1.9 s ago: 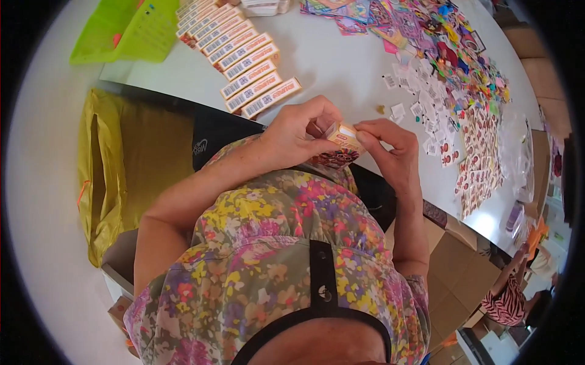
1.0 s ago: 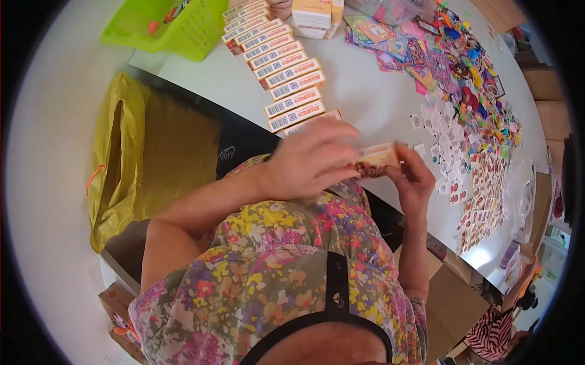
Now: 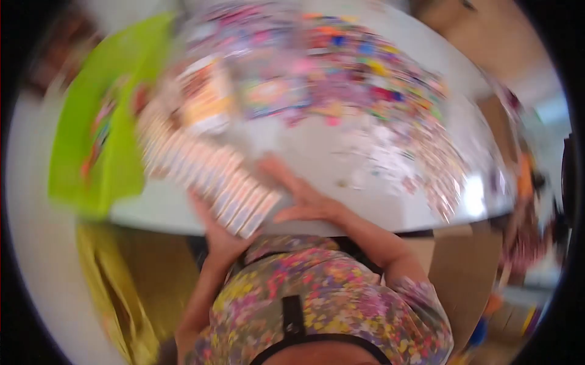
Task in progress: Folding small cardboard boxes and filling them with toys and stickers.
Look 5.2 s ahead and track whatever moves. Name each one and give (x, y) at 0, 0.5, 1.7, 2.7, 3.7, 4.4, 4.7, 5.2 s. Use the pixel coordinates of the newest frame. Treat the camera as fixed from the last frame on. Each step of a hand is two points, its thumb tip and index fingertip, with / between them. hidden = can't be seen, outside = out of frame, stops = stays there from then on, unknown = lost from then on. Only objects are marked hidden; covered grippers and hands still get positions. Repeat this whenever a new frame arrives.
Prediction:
bunch of colorful cards: (274, 95) (274, 95) (274, 95) (274, 95) (290, 94) (314, 89) (312, 87) (309, 85)
left hand: (262, 229)/(193, 191) (255, 235)/(194, 190) (500, 304)/(517, 241) (313, 62)/(306, 62) (300, 102)/(264, 85) (344, 107)/(338, 78) (358, 68)/(358, 47) (256, 7)/(250, 2)
right hand: (274, 223)/(264, 163) (342, 213)/(345, 175) (465, 339)/(451, 324) (350, 221)/(364, 185) (352, 223)/(359, 189) (349, 224)/(358, 191) (349, 223)/(360, 192) (352, 219)/(360, 190)

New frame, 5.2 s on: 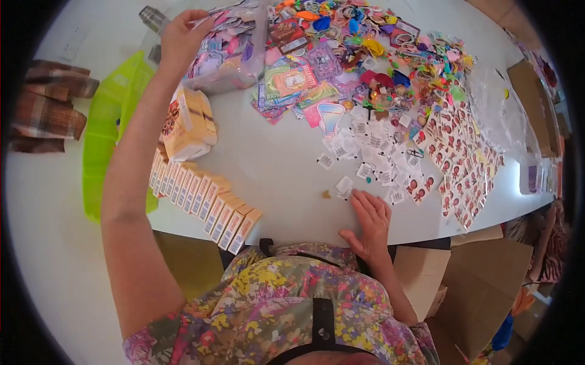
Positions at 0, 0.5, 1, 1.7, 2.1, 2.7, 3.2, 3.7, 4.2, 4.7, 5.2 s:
stack of flat yellow cartons: (189, 121) (186, 118) (205, 112) (208, 121) (210, 157) (227, 169) (281, 182) (299, 193) (214, 212) (171, 204) (163, 192)
left hand: (213, 21)/(209, 16) (192, 105)/(166, 92) (212, 94)/(187, 91) (221, 103)/(208, 92) (219, 164)/(216, 124) (260, 187)/(230, 152) (288, 197)/(274, 155) (283, 211)/(279, 173) (232, 217)/(197, 190) (195, 210)/(162, 192) (187, 207)/(157, 182)
right hand: (342, 231)/(357, 199) (347, 228)/(361, 197) (347, 225)/(360, 198) (227, 129)/(245, 107) (237, 153)/(249, 108) (274, 185)/(275, 182) (294, 190)/(276, 174) (368, 155)/(351, 118) (285, 156)/(276, 144) (223, 154)/(214, 135) (190, 123)/(183, 106)

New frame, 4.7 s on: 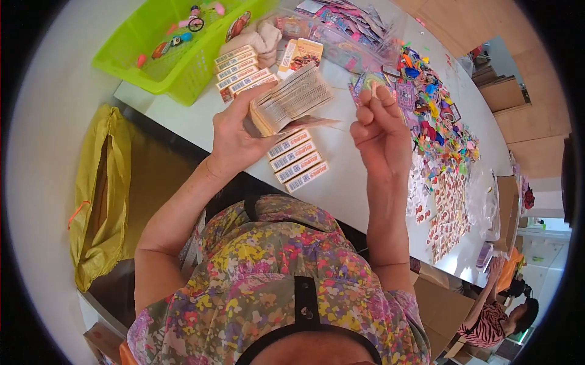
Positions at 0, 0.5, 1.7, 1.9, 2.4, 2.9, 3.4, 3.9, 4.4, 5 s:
stack of flat yellow cartons: (291, 100) (278, 86) (174, 69) (123, 79) (114, 132) (125, 142) (310, 101) (365, 122) (344, 92) (339, 89)
thin rubber band: hidden hidden hidden (216, 79) (180, 114) (194, 107) (207, 101) stops
small yellow printed box: hidden hidden hidden hidden hidden hidden hidden hidden (348, 79) (366, 128)
left hand: (279, 127)/(270, 85) (269, 119)/(256, 75) (178, 109)/(165, 67) (136, 104)/(110, 74) (98, 138)/(100, 124) (111, 150)/(114, 135) (312, 132)/(285, 75) (345, 110)/(336, 81) (327, 94)/(331, 72) (387, 158)/(392, 133)
right hand: (374, 101)/(375, 84) (364, 61)/(357, 46) (268, 68)/(259, 60) (253, 50)/(247, 43) (224, 110)/(214, 108) (233, 94)/(219, 87) (315, 140)/(326, 95) (366, 135)/(373, 123) (348, 87)/(361, 92) (371, 138)/(367, 144)

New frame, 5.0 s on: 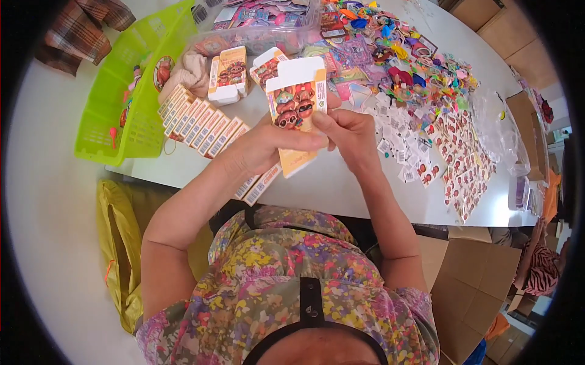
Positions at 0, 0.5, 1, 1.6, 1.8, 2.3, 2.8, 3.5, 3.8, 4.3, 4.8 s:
small yellow printed box: (298, 111) (333, 164) (315, 167) (358, 176) (347, 195) (353, 171) (343, 190) (337, 212) (336, 216) (334, 216) (337, 222)
left hand: (321, 136)/(330, 102) (348, 208)/(357, 156) (322, 208)/(342, 164) (358, 236)/(369, 185) (348, 242)/(360, 200) (361, 185)/(362, 171) (334, 195)/(324, 153) (338, 192)/(341, 182) (337, 192)/(340, 182) (326, 196)/(331, 187) (332, 213)/(340, 191)
right hand: (315, 118)/(316, 125) (352, 162)/(369, 131) (328, 177)/(337, 144) (364, 191)/(376, 181) (361, 208)/(369, 197) (368, 175)/(366, 174) (361, 184)/(361, 185) (358, 194)/(355, 184) (358, 200)/(354, 193) (352, 200)/(349, 198) (352, 205)/(351, 205)

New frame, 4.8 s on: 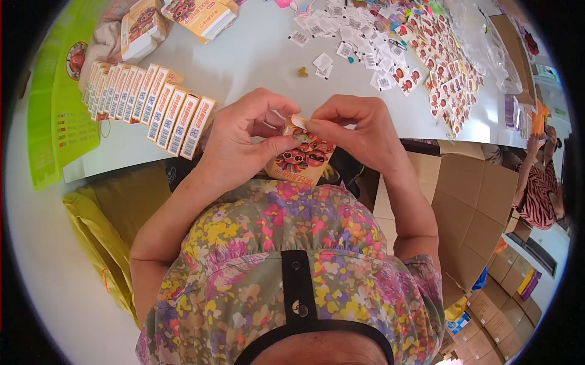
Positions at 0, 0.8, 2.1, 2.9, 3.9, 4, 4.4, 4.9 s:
small yellow printed box: (301, 153) (297, 157) (233, 65) (241, 56) (206, 35) (206, 37) (213, 38) (230, 74)
white barcode packet: hidden hidden (301, 35) hidden (229, 30) (231, 31) hidden hidden
pink card: hidden hidden hidden hidden outside outside (270, 21) (259, 57)
left hand: (292, 142)/(295, 112) (288, 146)/(298, 123) (254, 92)/(218, 35) (248, 77)/(224, 30) (227, 57)/(196, 20) (225, 55)/(192, 19) (224, 61)/(195, 19) (240, 90)/(218, 44)
right hand: (317, 127)/(316, 127) (319, 148)/(312, 127) (305, 37)/(307, 35) (264, 51)/(252, 42) outside outside (298, 13)/(299, 11) (267, 49)/(265, 33)

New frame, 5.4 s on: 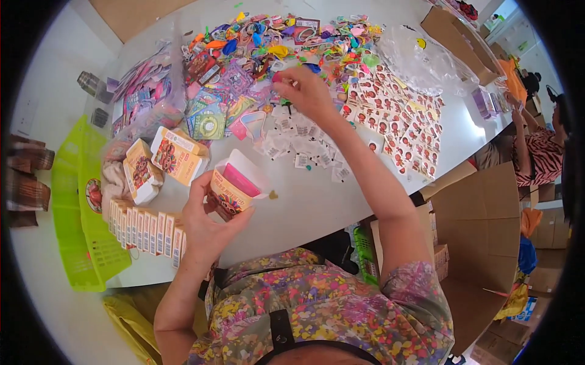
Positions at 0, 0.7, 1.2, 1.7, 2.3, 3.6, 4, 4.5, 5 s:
small yellow printed box: (234, 187) (222, 183) (219, 169) (206, 183) (208, 190) (204, 204) (216, 205) (254, 203) (237, 205)
pink card: (241, 179) (228, 177) (226, 157) (202, 166) (214, 173) (198, 196) (212, 198) (259, 192) (236, 188)
dark red balloon with small toy: (282, 79) (280, 73) (218, 123) (209, 181) hidden hidden hidden hidden hidden
small cartoon sticker: hidden hidden hidden hidden hidden (392, 144) (395, 134) (270, 191) (234, 203)
left hand: (247, 209)/(218, 173) (235, 205)/(206, 168) (235, 189)/(204, 163) (223, 196)/(184, 175) (230, 195)/(195, 171) (224, 222)/(197, 188) (237, 225)/(209, 189) (273, 215)/(245, 193) (262, 213)/(234, 192)
right hand: (274, 87)/(274, 82) (279, 75)/(281, 67) (237, 89)/(221, 81) (220, 175)/(207, 167) (216, 195)/(201, 185) (394, 138)/(396, 136) (397, 133)/(398, 137) (290, 180)/(290, 179) (251, 210)/(239, 199)

